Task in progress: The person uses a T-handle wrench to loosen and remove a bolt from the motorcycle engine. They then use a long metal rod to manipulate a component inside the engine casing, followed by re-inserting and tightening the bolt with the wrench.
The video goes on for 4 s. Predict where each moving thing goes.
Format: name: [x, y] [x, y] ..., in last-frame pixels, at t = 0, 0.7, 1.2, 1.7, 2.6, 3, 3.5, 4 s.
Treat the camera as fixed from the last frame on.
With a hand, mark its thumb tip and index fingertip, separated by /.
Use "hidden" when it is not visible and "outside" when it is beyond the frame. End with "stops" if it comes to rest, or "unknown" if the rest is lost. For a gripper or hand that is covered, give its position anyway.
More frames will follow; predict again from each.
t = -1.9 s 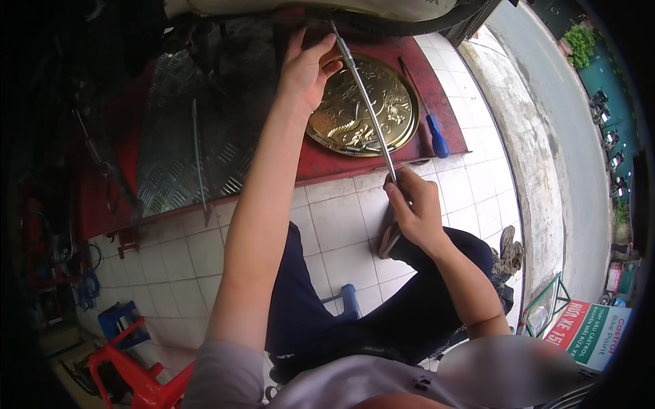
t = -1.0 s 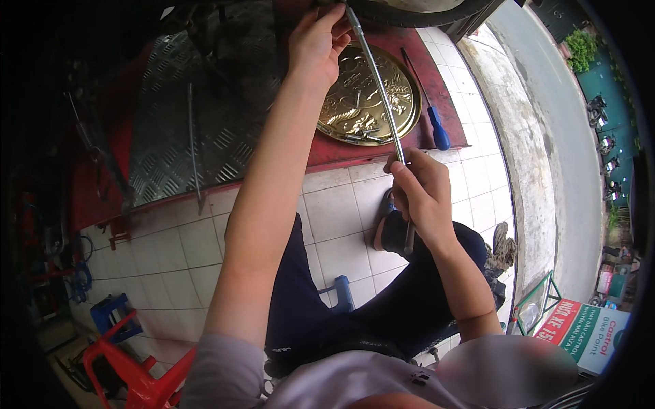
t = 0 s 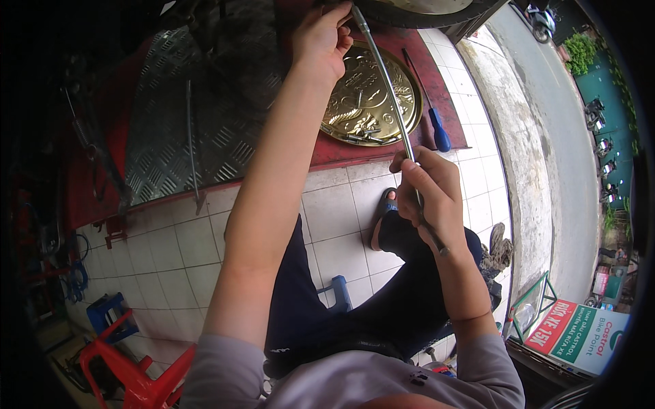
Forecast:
T-handle socket wrench: [395, 102] [415, 89] [415, 103] [419, 97] [411, 97] [400, 93] [410, 93] [405, 95]
left hand: [344, 3]/[338, 4] [375, 22]/[391, 25] [383, 45]/[398, 50] [405, 88]/[422, 87] [412, 99]/[421, 102] [394, 90]/[408, 94] [393, 80]/[412, 82] [392, 75]/[407, 79]
right hand: [406, 163]/[394, 173] [441, 127]/[432, 128] [441, 109]/[402, 140] [451, 132]/[418, 167] [402, 226]/[400, 179] [416, 222]/[415, 182] [416, 213]/[438, 167] [391, 240]/[393, 176]

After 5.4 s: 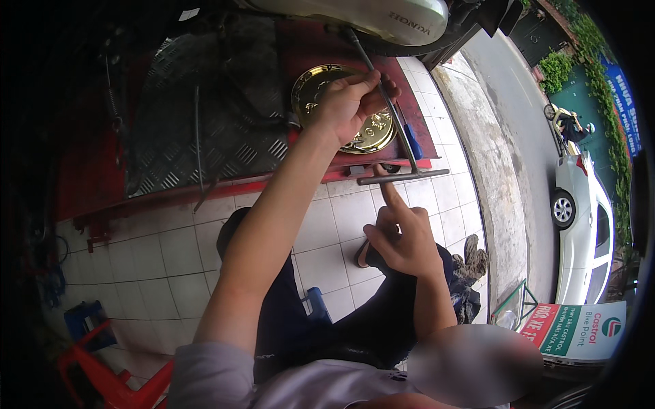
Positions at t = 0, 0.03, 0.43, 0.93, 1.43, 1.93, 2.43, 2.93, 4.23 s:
T-handle socket wrench: [390, 101] [389, 101] [386, 101] [392, 98] [384, 100] [392, 100] [393, 102] [385, 100] [423, 143]
left hand: [373, 73]/[385, 79] [373, 73]/[385, 78] [373, 74]/[382, 77] [376, 74]/[385, 74] [373, 74]/[381, 74] [378, 85]/[388, 80] [382, 90]/[395, 91] [376, 89]/[391, 93] [342, 99]/[342, 95]
right hand: [377, 224]/[386, 169] [385, 219]/[401, 162] [370, 229]/[367, 181] [378, 224]/[369, 187] [382, 225]/[381, 180] [422, 190]/[443, 147] [427, 176]/[436, 157] [403, 177]/[409, 169] [464, 181]/[453, 173]

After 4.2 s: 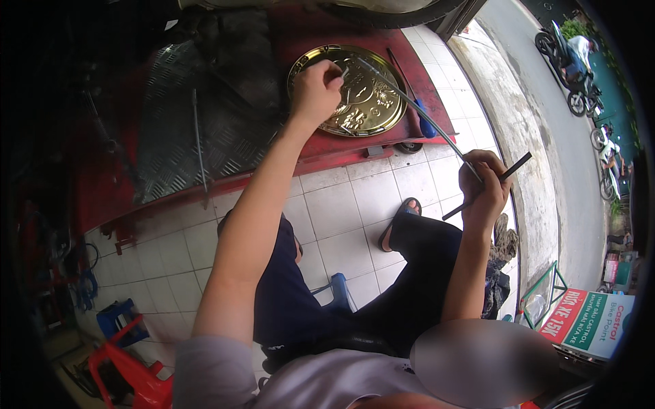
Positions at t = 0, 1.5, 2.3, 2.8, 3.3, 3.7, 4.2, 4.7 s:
T-handle socket wrench: [430, 121] [328, 106] [326, 99] [320, 95] [327, 82] [325, 79] [311, 89] [302, 95]
steel bolt: [343, 73] [270, 23] [275, 14] hidden hidden hidden hidden hidden
left hand: [340, 81]/[339, 77] [279, 35]/[276, 25] [278, 25]/[275, 14] [273, 21]/[272, 10] [283, 30]/[302, 24] [308, 64]/[325, 59] [295, 66]/[317, 61] [291, 74]/[316, 71]
right hand: [481, 162]/[467, 153] [373, 173]/[362, 150] [358, 155]/[341, 137] [352, 156]/[329, 141] [358, 119]/[332, 113] [394, 131]/[379, 106] [326, 172]/[318, 179] [369, 199]/[366, 132]

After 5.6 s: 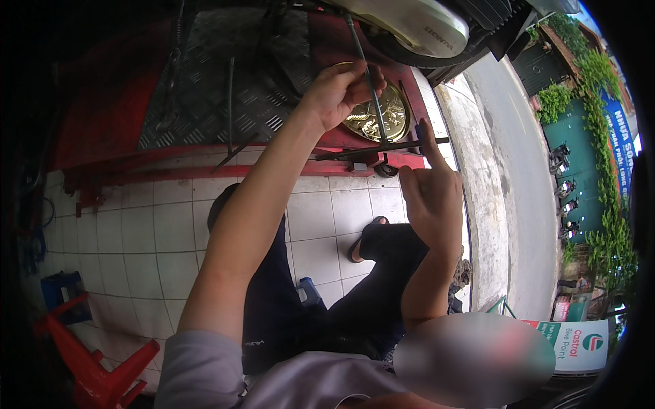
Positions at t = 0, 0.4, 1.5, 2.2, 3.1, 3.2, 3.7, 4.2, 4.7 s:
T-handle socket wrench: [369, 85] [370, 85] [376, 85] [369, 88] [389, 86] [387, 86] [376, 84] [375, 83] [381, 81]
left hand: [360, 62]/[374, 68] [359, 61]/[372, 66] [363, 56]/[378, 64] [359, 56]/[374, 66] [377, 74]/[394, 76] [376, 76]/[392, 76] [371, 68]/[382, 77] [369, 62]/[379, 73] [373, 51]/[381, 63]
right hand: [405, 175]/[424, 127] [353, 190]/[353, 154] [365, 196]/[360, 155] [399, 147]/[390, 131] [436, 142]/[431, 126] [427, 144]/[420, 126] [386, 154]/[390, 140] [381, 153]/[396, 105] [356, 184]/[347, 138]

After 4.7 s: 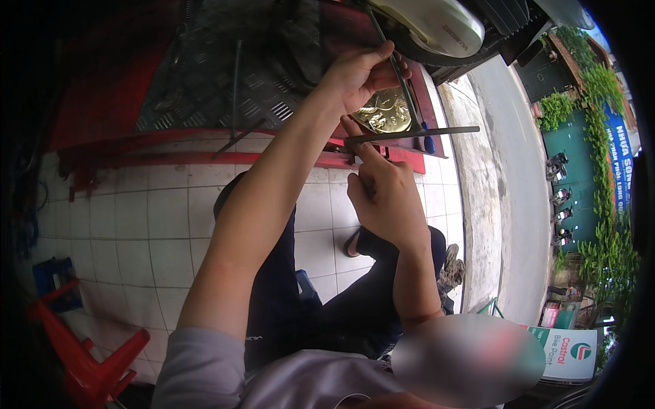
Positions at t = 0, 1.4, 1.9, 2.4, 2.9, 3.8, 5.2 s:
T-handle socket wrench: [398, 74] [389, 62] [398, 70] [399, 70] [407, 68] [418, 94] [441, 139]
left hand: [391, 43]/[397, 56] [375, 37]/[387, 42] [387, 40]/[396, 47] [382, 30]/[390, 37] [383, 32]/[394, 39] [386, 47]/[393, 53] [388, 82]/[393, 81]
right hand: [366, 177]/[360, 129] [364, 155]/[361, 135] [429, 153]/[443, 95] [358, 170]/[359, 125] [437, 131]/[439, 82] [441, 135]/[496, 123] [465, 165]/[464, 161]

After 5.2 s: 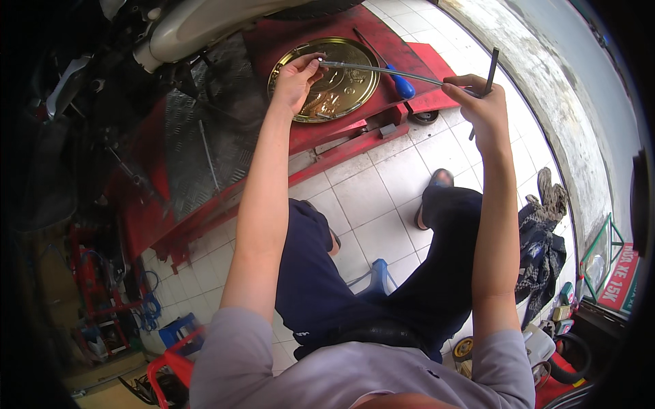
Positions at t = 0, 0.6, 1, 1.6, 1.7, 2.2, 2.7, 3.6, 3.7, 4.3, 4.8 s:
T-handle socket wrench: [404, 75] [401, 86] [394, 88] [377, 77] [383, 75] [368, 59] [360, 47] [384, 49] [382, 46] [376, 48] [372, 51]
steel bolt: [316, 61] [317, 84] [311, 85] [317, 13] [329, 8] outside hidden hidden hidden hidden hidden
left hand: [316, 61]/[322, 55] [318, 86]/[325, 79] [314, 88]/[319, 76] [316, 22]/[323, 21] [324, 17]/[331, 16] [319, 6]/[327, 7] [343, 38]/[361, 38] [386, 57]/[394, 51] [386, 54]/[395, 49] [370, 44]/[385, 46] [366, 44]/[380, 46]
right hand: [445, 88]/[447, 83] [450, 93]/[451, 90] [454, 93]/[449, 92] [410, 123]/[403, 95] [411, 121]/[406, 93] [400, 107]/[398, 75] [389, 90]/[382, 62] [451, 103]/[451, 84] [426, 119]/[422, 109] [409, 150]/[397, 113] [400, 167]/[384, 116]

